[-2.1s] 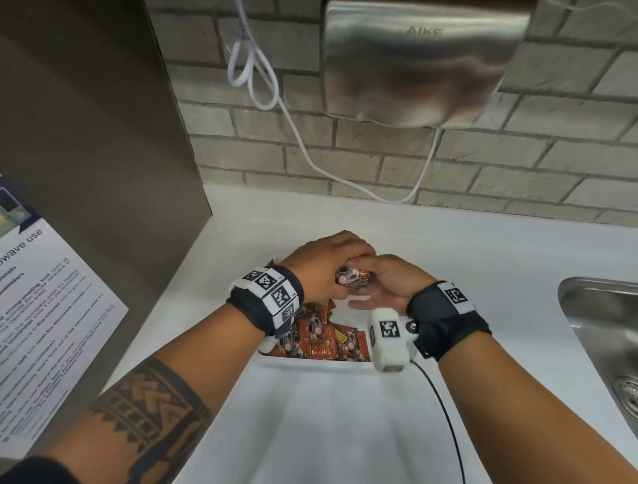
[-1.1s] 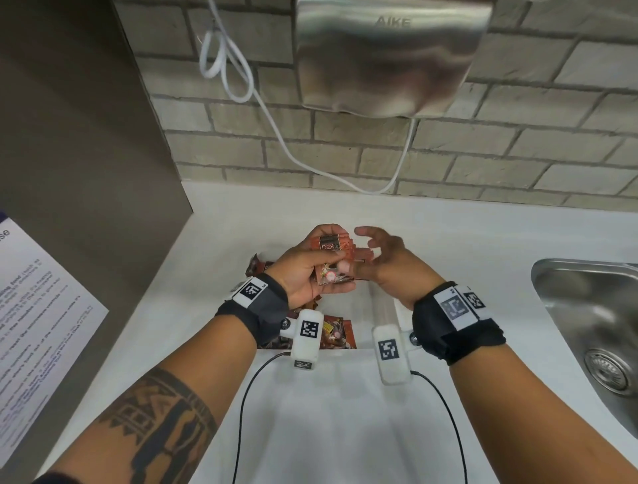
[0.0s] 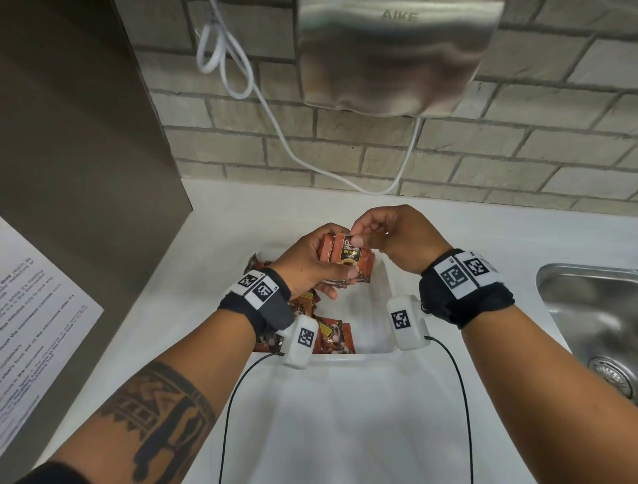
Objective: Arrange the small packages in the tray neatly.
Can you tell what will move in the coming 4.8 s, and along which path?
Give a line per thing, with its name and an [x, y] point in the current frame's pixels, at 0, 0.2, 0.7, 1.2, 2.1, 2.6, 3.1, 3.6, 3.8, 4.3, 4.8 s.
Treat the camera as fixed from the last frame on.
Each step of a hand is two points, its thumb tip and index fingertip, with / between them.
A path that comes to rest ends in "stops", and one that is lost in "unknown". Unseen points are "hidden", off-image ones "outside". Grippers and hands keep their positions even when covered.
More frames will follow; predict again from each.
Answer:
stack of orange coffee sachets: [343, 259] [335, 256] [344, 296] [357, 293] [354, 268] [348, 275] [353, 302] [354, 301] [353, 300] [361, 280] [354, 266]
orange coffee sachet: hidden [353, 255] [368, 263] [358, 262] hidden hidden hidden hidden hidden hidden hidden
left hand: [358, 272]/[352, 243] [358, 271]/[354, 240] [342, 319]/[354, 291] [364, 314]/[363, 292] [374, 281]/[366, 264] [370, 276]/[365, 258] [370, 306]/[369, 288] [372, 298]/[369, 294] [371, 298]/[368, 297] [378, 283]/[377, 276] [376, 277]/[373, 258]
right hand: [353, 241]/[354, 238] [356, 236]/[356, 235] [375, 250]/[372, 252] [370, 257]/[365, 261] [361, 264]/[367, 257] [367, 243]/[369, 241] [370, 257]/[368, 258] [369, 261]/[368, 257] [370, 262]/[369, 258] [368, 275]/[372, 268] [373, 258]/[378, 253]

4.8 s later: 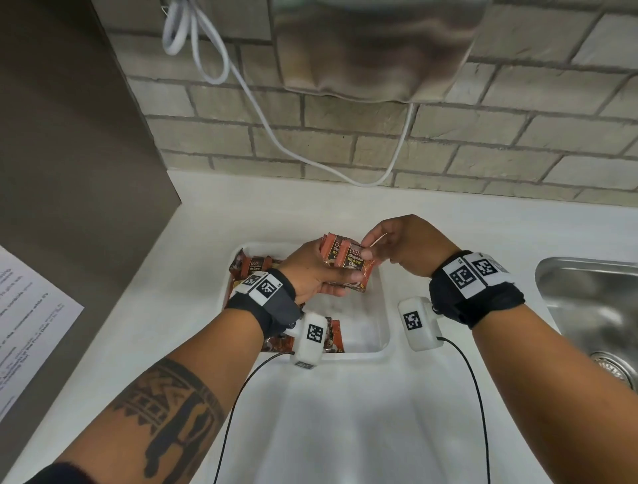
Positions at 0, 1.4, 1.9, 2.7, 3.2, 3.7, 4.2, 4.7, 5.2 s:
stack of orange coffee sachets: [341, 261] [346, 299] [345, 298] [334, 270] [343, 302] stops
left hand: [364, 274]/[361, 253] [366, 292]/[355, 298] [362, 295]/[357, 298] [358, 280]/[354, 271] [363, 299]/[359, 292] [364, 294]/[358, 292] [365, 297]/[358, 295] [365, 296]/[359, 289] [366, 296]/[362, 291]
right hand: [361, 254]/[366, 248] [363, 256]/[360, 258] [365, 253]/[362, 248] [365, 238]/[366, 238] [364, 252]/[361, 256] [363, 259]/[361, 253] [367, 262]/[367, 255] stops

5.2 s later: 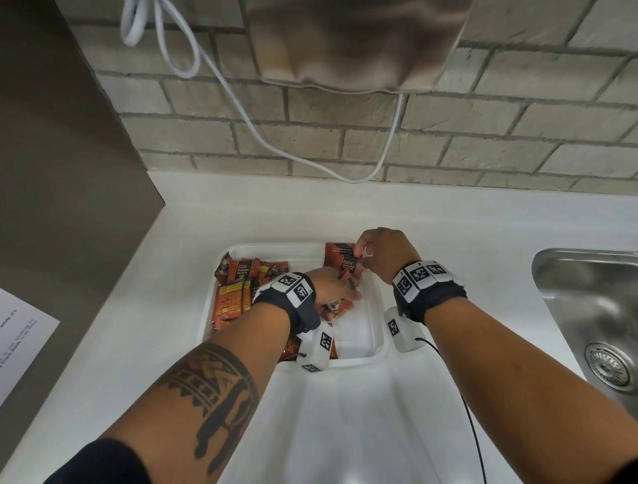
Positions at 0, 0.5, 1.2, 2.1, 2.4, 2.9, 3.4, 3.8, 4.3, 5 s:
stack of orange coffee sachets: [337, 303] [341, 276] [329, 299] [334, 303] [334, 303] [337, 305] [334, 301] [341, 276] [323, 295] [336, 308]
left hand: [358, 297]/[355, 291] [355, 285]/[357, 271] [349, 308]/[334, 313] [359, 297]/[347, 298] [358, 297]/[348, 301] [362, 297]/[350, 302] [352, 299]/[349, 300] [353, 287]/[353, 281] [351, 288]/[347, 288] [358, 302]/[342, 310]
right hand: [361, 263]/[358, 257] [351, 268]/[355, 260] [359, 255]/[356, 256] [352, 264]/[351, 257] [354, 265]/[352, 260] [360, 263]/[355, 259] [357, 263]/[356, 257] [349, 266]/[353, 260] [360, 247]/[362, 245] [351, 268]/[346, 266]

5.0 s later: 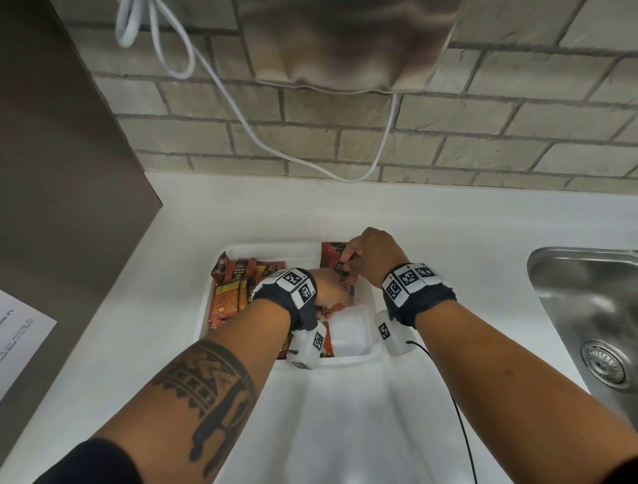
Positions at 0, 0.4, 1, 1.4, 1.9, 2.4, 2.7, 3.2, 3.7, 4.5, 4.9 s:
stack of orange coffee sachets: [332, 307] [331, 306] [328, 301] [334, 306] [332, 305] [337, 273] [329, 281] [323, 305] [329, 309] [329, 303] [343, 263]
left hand: [355, 301]/[338, 309] [357, 301]/[341, 308] [350, 298]/[341, 302] [358, 300]/[349, 303] [357, 299]/[348, 305] [352, 282]/[355, 276] [353, 279]/[353, 272] [350, 307]/[329, 313] [362, 301]/[346, 300] [343, 307]/[346, 304] [351, 283]/[349, 275]
right hand: [347, 267]/[342, 265] [350, 267]/[350, 257] [355, 268]/[353, 258] [355, 262]/[350, 259] [356, 265]/[350, 256] [352, 264]/[351, 262] [354, 248]/[354, 246] [355, 254]/[351, 258] [352, 268]/[348, 262] [352, 260]/[352, 256] [357, 251]/[356, 255]

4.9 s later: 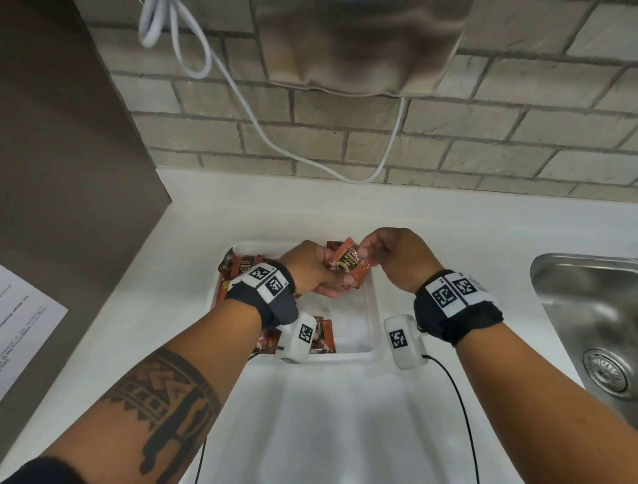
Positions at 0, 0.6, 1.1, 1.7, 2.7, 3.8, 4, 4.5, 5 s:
bunch of orange coffee sachets: [240, 286] [240, 286] [240, 286] [240, 286] [240, 286] [157, 305] [163, 305] [196, 296] [232, 280]
left hand: [355, 281]/[353, 274] [349, 298]/[336, 302] [359, 295]/[353, 291] [362, 297]/[352, 293] [272, 280]/[287, 280] [216, 285]/[242, 267] [226, 290]/[248, 265] [239, 271]/[254, 254] [286, 245]/[296, 228]
right hand: [362, 250]/[361, 254] [363, 256]/[359, 259] [355, 260]/[352, 264] [355, 270]/[358, 262] [298, 312]/[304, 299] [239, 299]/[255, 300] [248, 292]/[268, 299] [266, 274]/[282, 282] [288, 245]/[290, 252]

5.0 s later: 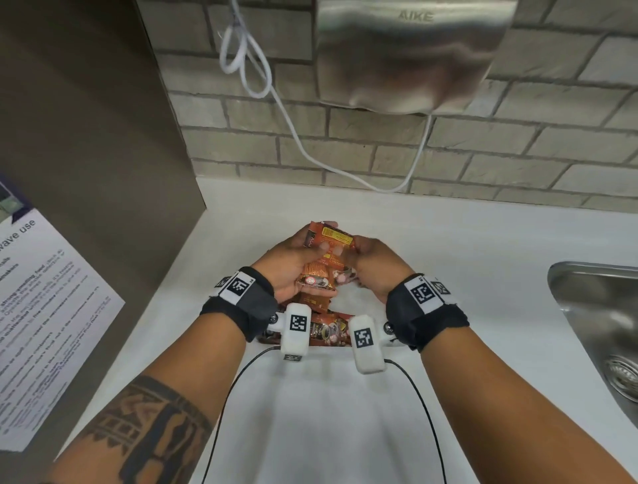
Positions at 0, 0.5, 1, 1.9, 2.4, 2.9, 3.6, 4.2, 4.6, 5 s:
bunch of orange coffee sachets: [324, 259] [327, 259] [311, 254] [314, 256] [306, 243] [306, 235] [311, 232] [316, 239] [314, 236] [316, 223]
few orange coffee sachets: hidden [355, 232] [343, 249] [360, 240] [362, 239] [359, 241] [346, 235] [368, 224] [357, 248] [351, 235]
left hand: [330, 244]/[338, 230] [329, 254]/[330, 247] [317, 242]/[321, 246] [327, 265]/[327, 258] [321, 239]/[312, 233] [308, 240]/[320, 225] [316, 231]/[320, 215] [315, 248]/[318, 219] [314, 245]/[328, 217] [337, 230]/[324, 214]
right hand: [329, 245]/[329, 252] [354, 241]/[354, 235] [354, 254]/[340, 236] [341, 231]/[351, 227] [354, 239]/[349, 220] [343, 247]/[340, 227] [326, 257]/[324, 221] [331, 243]/[348, 206] [342, 257]/[338, 236] [322, 255]/[326, 234]

